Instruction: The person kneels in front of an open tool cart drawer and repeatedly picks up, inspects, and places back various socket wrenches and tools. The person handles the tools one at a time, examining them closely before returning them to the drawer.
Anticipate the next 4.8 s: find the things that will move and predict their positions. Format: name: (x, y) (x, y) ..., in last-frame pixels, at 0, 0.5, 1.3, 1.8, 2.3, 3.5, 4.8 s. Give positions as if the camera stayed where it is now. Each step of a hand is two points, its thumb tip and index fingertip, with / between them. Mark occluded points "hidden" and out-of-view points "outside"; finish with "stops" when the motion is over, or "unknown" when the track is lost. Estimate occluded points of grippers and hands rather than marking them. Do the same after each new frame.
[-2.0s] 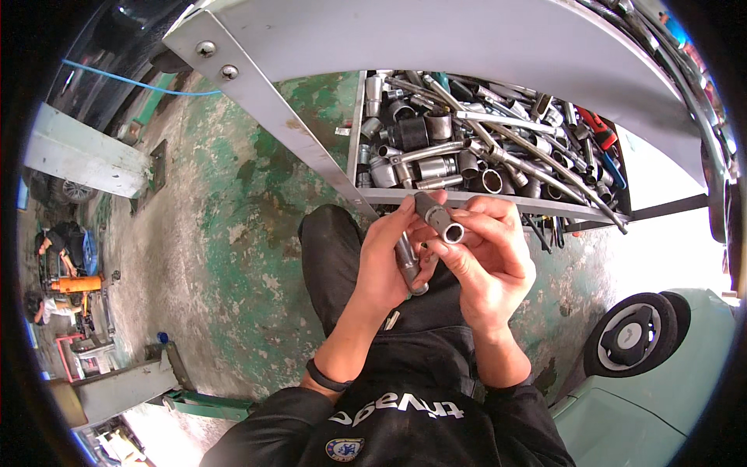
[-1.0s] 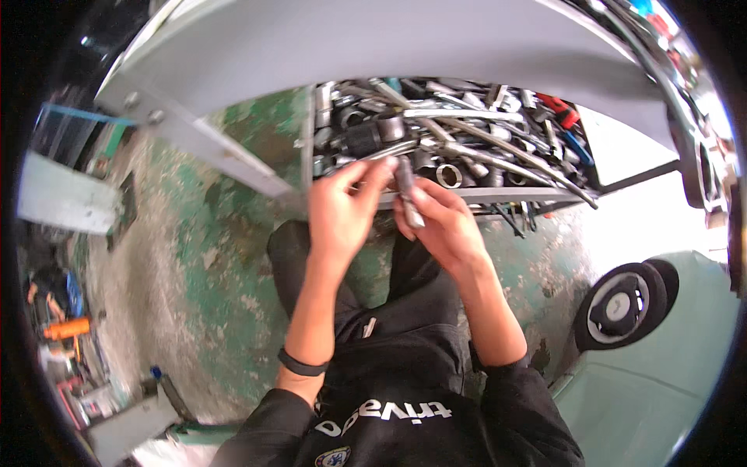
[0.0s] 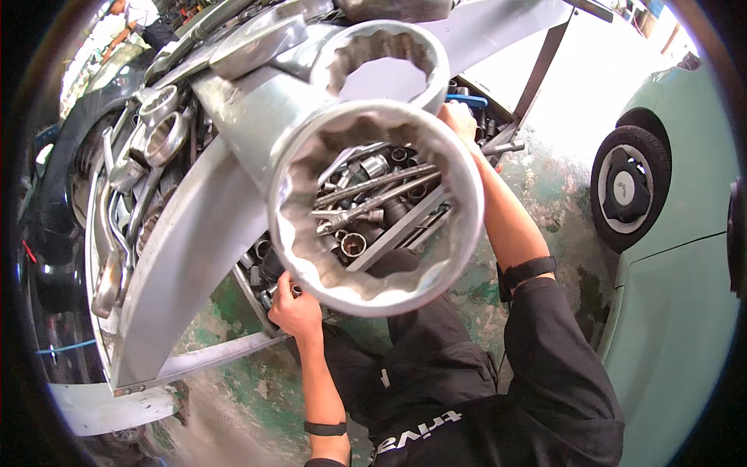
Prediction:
blue-handled tool: (467, 100) (467, 101) (468, 102) (454, 97) hidden (400, 129) (400, 129)
right hand: (429, 122)/(438, 117) (422, 122)/(432, 118) (427, 134)/(408, 131) (460, 102)/(462, 92) (435, 117)/(441, 110) (370, 126)/(378, 107) (438, 101)/(441, 87)

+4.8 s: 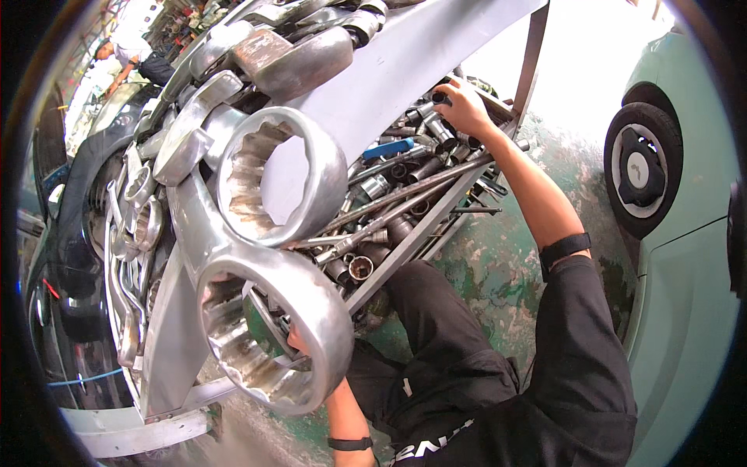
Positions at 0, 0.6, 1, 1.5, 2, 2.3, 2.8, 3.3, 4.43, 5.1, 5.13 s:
slim chrome deep socket: hidden hidden hidden (309, 318) (306, 320) (305, 320) (307, 321) (307, 321) hidden (334, 388) (333, 391)
left hand: (309, 298)/(309, 301) (310, 297)/(308, 300) (307, 296)/(306, 299) (307, 298)/(307, 301) (303, 299)/(305, 303) (303, 300)/(305, 304) (303, 300)/(304, 304) (303, 300)/(305, 304) (315, 305)/(311, 303) (347, 363)/(335, 344) (345, 367)/(332, 347)
right hand: (434, 108)/(435, 92) (414, 114)/(415, 111) (477, 81)/(471, 77) (443, 97)/(443, 91) (410, 87)/(412, 83) (408, 88)/(412, 90) (412, 96)/(418, 98) (406, 91)/(407, 90) (378, 125)/(386, 118) (359, 375)/(354, 349) (357, 380)/(350, 355)

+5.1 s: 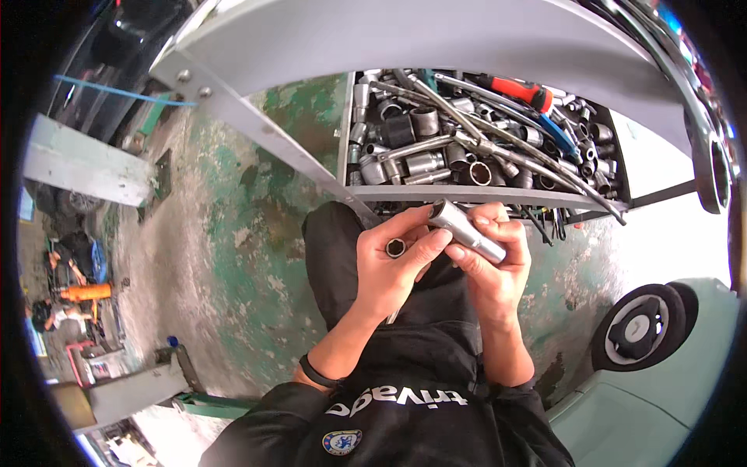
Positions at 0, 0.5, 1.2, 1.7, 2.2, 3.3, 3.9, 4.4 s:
slim chrome deep socket: (396, 248) (383, 255) (399, 268) (402, 262) (404, 257) (357, 253) (369, 251) (361, 229)
large satin deep socket: (468, 231) (442, 217) (428, 228) (428, 214) hidden hidden hidden hidden
left hand: (445, 233)/(439, 206) (436, 240)/(422, 210) (388, 211)/(412, 215) (391, 201)/(409, 217) (395, 207)/(403, 217) (357, 254)/(355, 242) (370, 250)/(369, 239) (378, 223)/(380, 209)
right hand: (447, 255)/(475, 226) (437, 248)/(454, 211) (417, 244)/(426, 209) (419, 227)/(429, 198) (460, 207)/(452, 190) (393, 168)/(378, 146) (400, 126)/(390, 102) (394, 148)/(400, 123)

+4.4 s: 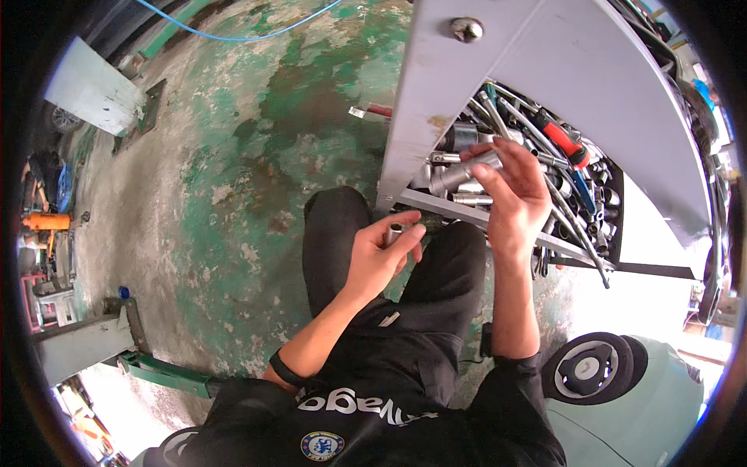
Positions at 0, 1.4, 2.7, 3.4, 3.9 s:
slim chrome deep socket: (394, 233) (326, 227) (392, 247) (396, 256) (393, 258)
stepped steel deep socket: (465, 172) (497, 175) stops
left hand: (418, 233)/(418, 217) (340, 219)/(340, 214) (438, 247)/(423, 222) (440, 252)/(424, 224) (443, 255)/(425, 229)
right hand: (475, 170)/(488, 147) (452, 189)/(460, 177) (479, 231)/(478, 194) (483, 227)/(484, 207) (481, 231)/(477, 207)

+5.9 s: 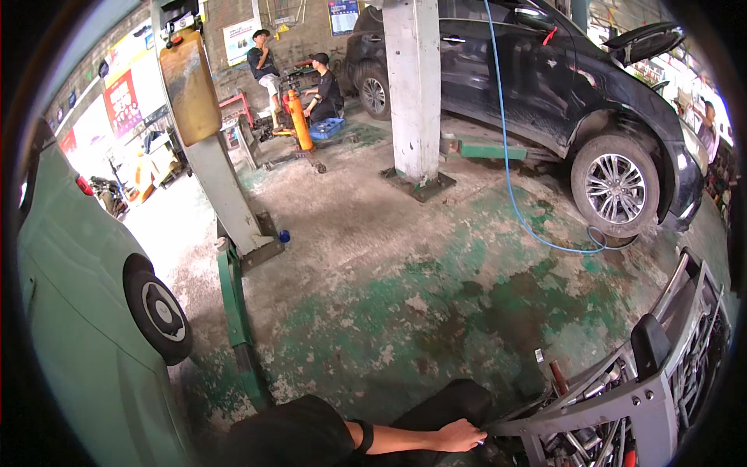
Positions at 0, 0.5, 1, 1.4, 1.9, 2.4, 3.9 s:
slim chrome deep socket: (480, 441) (480, 440) (480, 441) (475, 440) (467, 439) (467, 438) (500, 462)
grooved chrome spark plug socket: hidden hidden hidden hidden (552, 464) (551, 465) outside
left hand: (476, 445)/(483, 437) (475, 445)/(479, 437) (475, 446)/(480, 437) (468, 444)/(467, 441) (467, 439)/(470, 436) (468, 439)/(471, 436) outside
right hand: outside/(567, 461) (570, 466)/(567, 461) (571, 466)/(563, 465) (567, 466)/(568, 462) outside/(573, 464) outside/(565, 464) outside

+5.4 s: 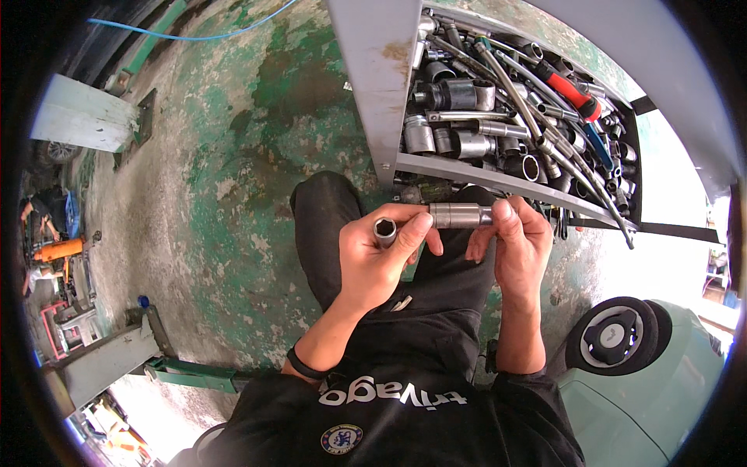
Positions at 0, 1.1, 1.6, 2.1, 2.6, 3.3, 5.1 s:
slim chrome deep socket: (384, 231) (397, 242) (387, 245) (385, 222) (396, 233) hidden hidden
grooved chrome spark plug socket: (460, 216) (472, 222) (456, 227) (455, 189) (476, 158) hidden hidden
left hand: (424, 218)/(430, 217) (439, 228)/(442, 226) (435, 236)/(437, 236) (415, 210)/(405, 232) (417, 226)/(411, 196) (495, 152)/(500, 123) (456, 107)/(440, 92)
right hand: (495, 204)/(483, 224) (515, 193)/(486, 222) (480, 198)/(466, 212) (489, 185)/(478, 187) (505, 182)/(509, 158) (511, 164)/(523, 148) (536, 151)/(539, 127)

